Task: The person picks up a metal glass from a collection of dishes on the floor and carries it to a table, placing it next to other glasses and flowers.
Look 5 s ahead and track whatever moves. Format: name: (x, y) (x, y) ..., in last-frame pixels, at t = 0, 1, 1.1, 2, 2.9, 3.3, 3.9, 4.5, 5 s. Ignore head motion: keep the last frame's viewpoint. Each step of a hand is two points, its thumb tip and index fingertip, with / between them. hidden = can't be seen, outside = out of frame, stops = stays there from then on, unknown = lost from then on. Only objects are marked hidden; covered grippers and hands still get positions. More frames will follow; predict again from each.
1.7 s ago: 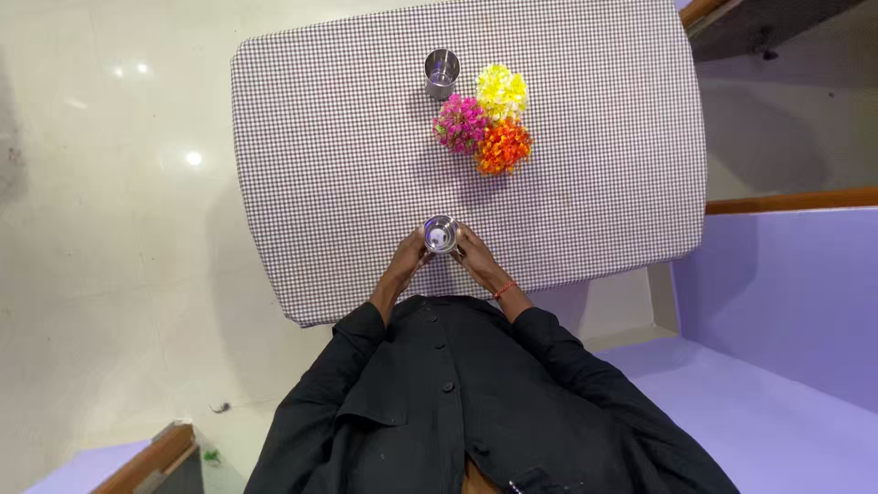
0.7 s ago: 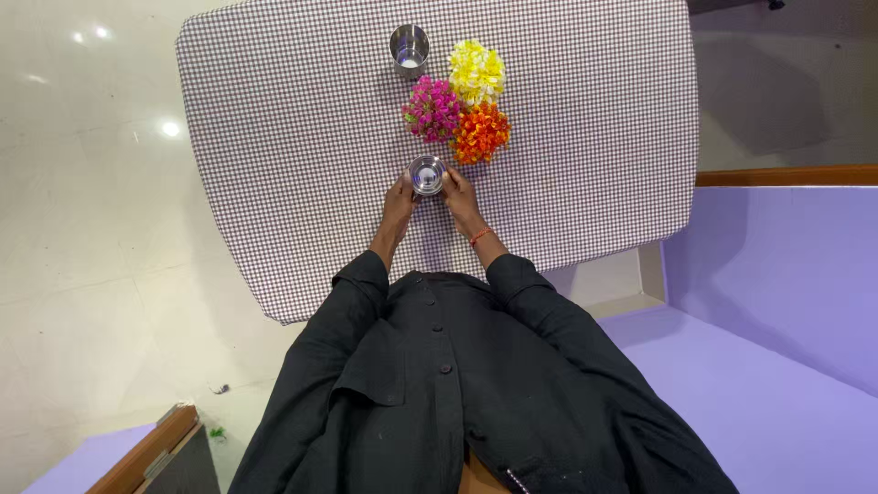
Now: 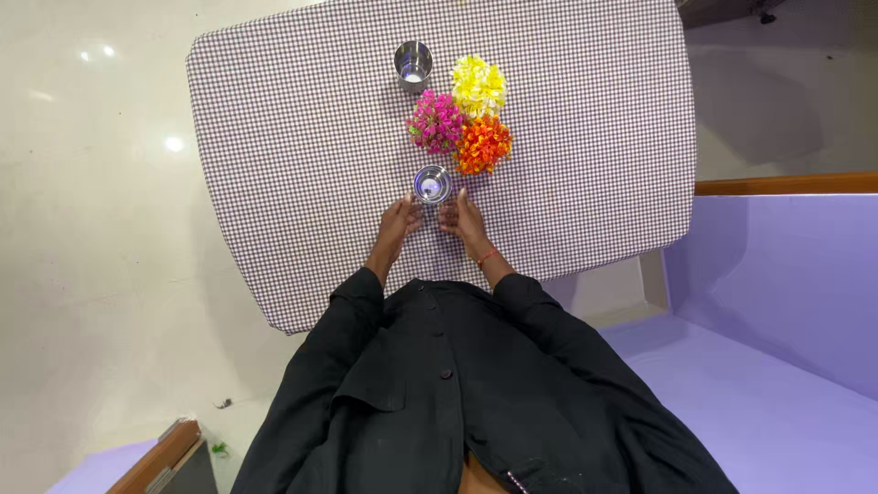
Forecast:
left hand: (409, 196)/(415, 196) (383, 287)/(393, 288) (378, 295)/(389, 297) (366, 357)/(365, 360) (284, 408)/(294, 408) (227, 435)/(239, 430) (203, 459)/(223, 453) (92, 437)/(116, 436) outside/(14, 461)
right hand: (461, 189)/(443, 207) (395, 304)/(409, 320) (393, 310)/(407, 327) (410, 352)/(427, 357) (346, 376)/(366, 374) (269, 394)/(289, 386) (172, 387)/(198, 373) (109, 356)/(134, 345) (11, 393)/(40, 375)

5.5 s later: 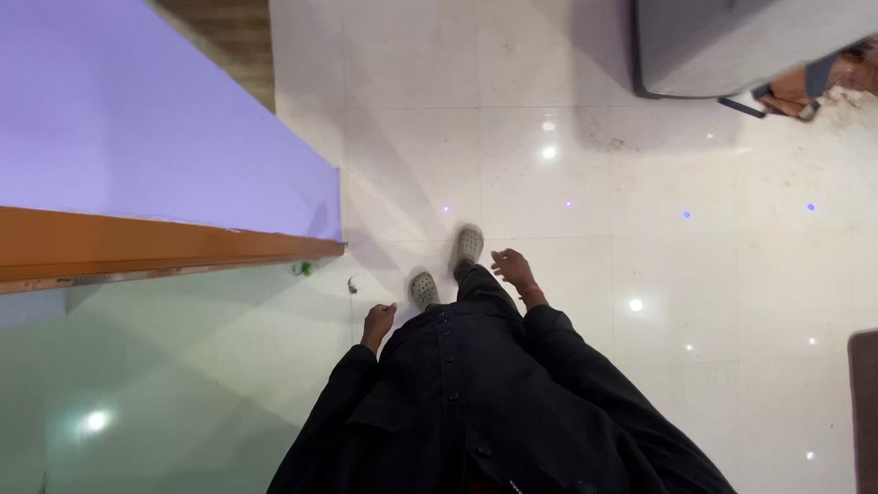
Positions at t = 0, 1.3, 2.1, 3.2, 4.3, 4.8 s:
left hand: (398, 298)/(392, 309) (364, 80)/(367, 102) (291, 48)/(307, 68) outside outside outside
right hand: (491, 249)/(492, 258) (454, 55)/(465, 66) outside outside outside outside

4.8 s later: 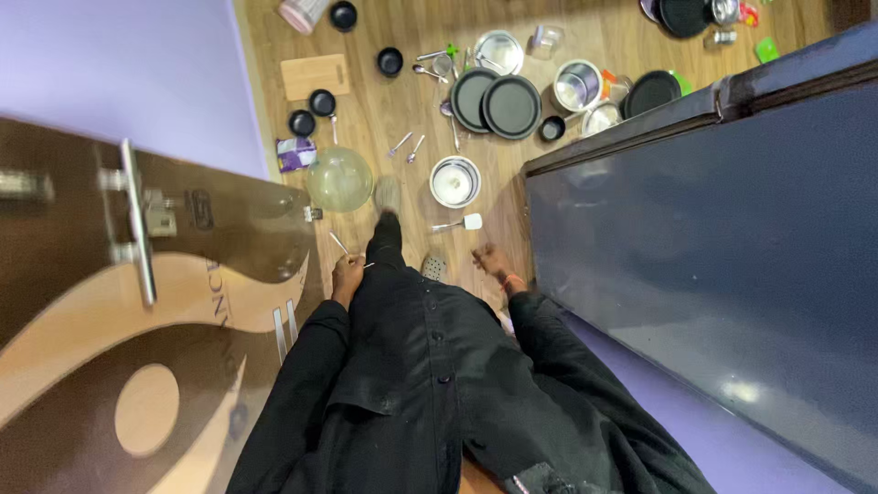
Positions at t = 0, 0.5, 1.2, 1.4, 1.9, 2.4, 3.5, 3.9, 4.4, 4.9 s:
left hand: (365, 249)/(359, 253) (350, 147)/(346, 155) (338, 93)/(339, 104) (351, 53)/(348, 64) outside outside outside outside outside outside
right hand: (467, 241)/(470, 250) (452, 161)/(459, 173) (455, 130)/(461, 143) (461, 102)/(465, 119) outside (522, 5)/(509, 23) outside outside outside outside

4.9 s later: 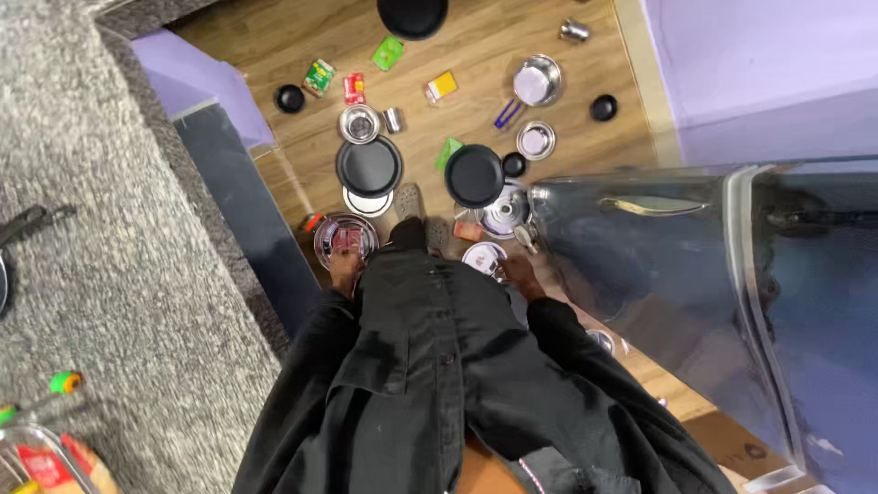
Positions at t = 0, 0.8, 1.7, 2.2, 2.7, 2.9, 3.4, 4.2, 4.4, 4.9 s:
small steel glass: (394, 121) (394, 121) (394, 121) (394, 121) (394, 121) (394, 121) (390, 122) (390, 117) (391, 130) (443, 133)
left hand: (359, 237)/(354, 242) (367, 181)/(361, 186) (377, 163)/(375, 172) (368, 164)/(369, 170) (386, 135)/(383, 141) (385, 127)/(381, 132) (392, 120)/(384, 125) (398, 124)/(386, 106) (400, 139)/(388, 123) (435, 139)/(433, 125)
right hand: (494, 253)/(491, 263) (450, 194)/(459, 195) (430, 133)/(440, 141) (413, 137)/(424, 149) (406, 135)/(416, 138) (398, 132)/(416, 125) (390, 128)/(401, 118) (392, 130)/(395, 109) (397, 132)/(395, 121) (447, 127)/(439, 125)

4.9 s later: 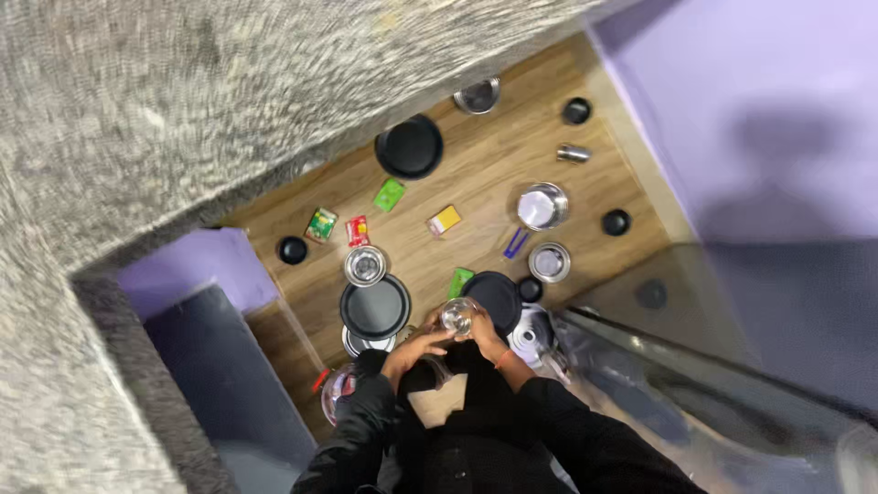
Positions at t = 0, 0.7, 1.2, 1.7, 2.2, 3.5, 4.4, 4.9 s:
small steel glass: (458, 317) (484, 391) (500, 444) outside outside outside outside outside
left hand: (451, 335)/(446, 309) (493, 400)/(505, 382) (506, 440)/(504, 434) outside/(561, 482) outside outside outside outside
right hand: (461, 310)/(452, 303) (485, 389)/(487, 368) (516, 448)/(507, 429) outside outside outside outside outside

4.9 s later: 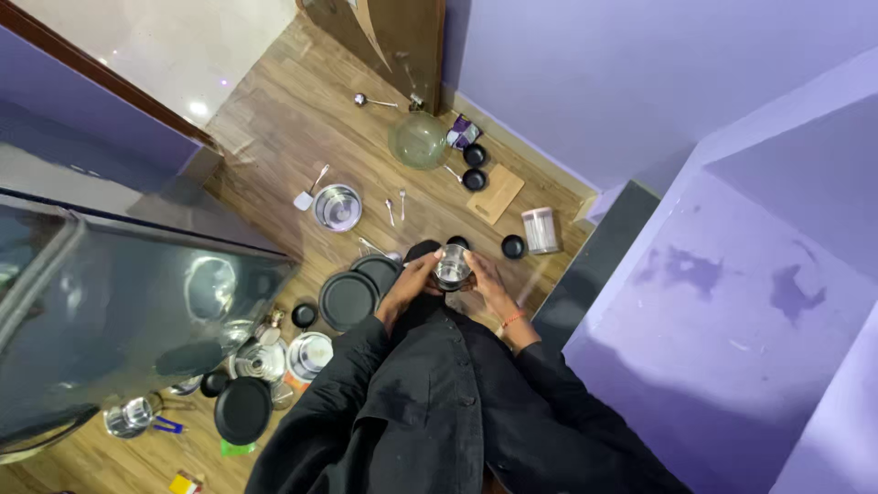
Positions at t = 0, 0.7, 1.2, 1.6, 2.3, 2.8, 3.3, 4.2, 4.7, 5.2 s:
small steel glass: (451, 265) (461, 207) (424, 83) (455, 82) (509, 110) (494, 102) (448, 89) (360, 70) (333, 35) outside
left hand: (434, 251)/(444, 255) (450, 196)/(455, 207) (410, 75)/(420, 86) (445, 65)/(451, 79) (503, 98)/(505, 107) (486, 90)/(493, 93) (438, 89)/(443, 80) (361, 79)/(359, 59) (330, 31)/(328, 27) outside
right hand: (467, 255)/(458, 258) (481, 194)/(468, 199) (439, 67)/(431, 79) (472, 65)/(463, 82) (529, 104)/(516, 114) (512, 101)/(505, 100) (465, 77)/(457, 85) (362, 43)/(364, 49) (337, 9)/(337, 21) outside

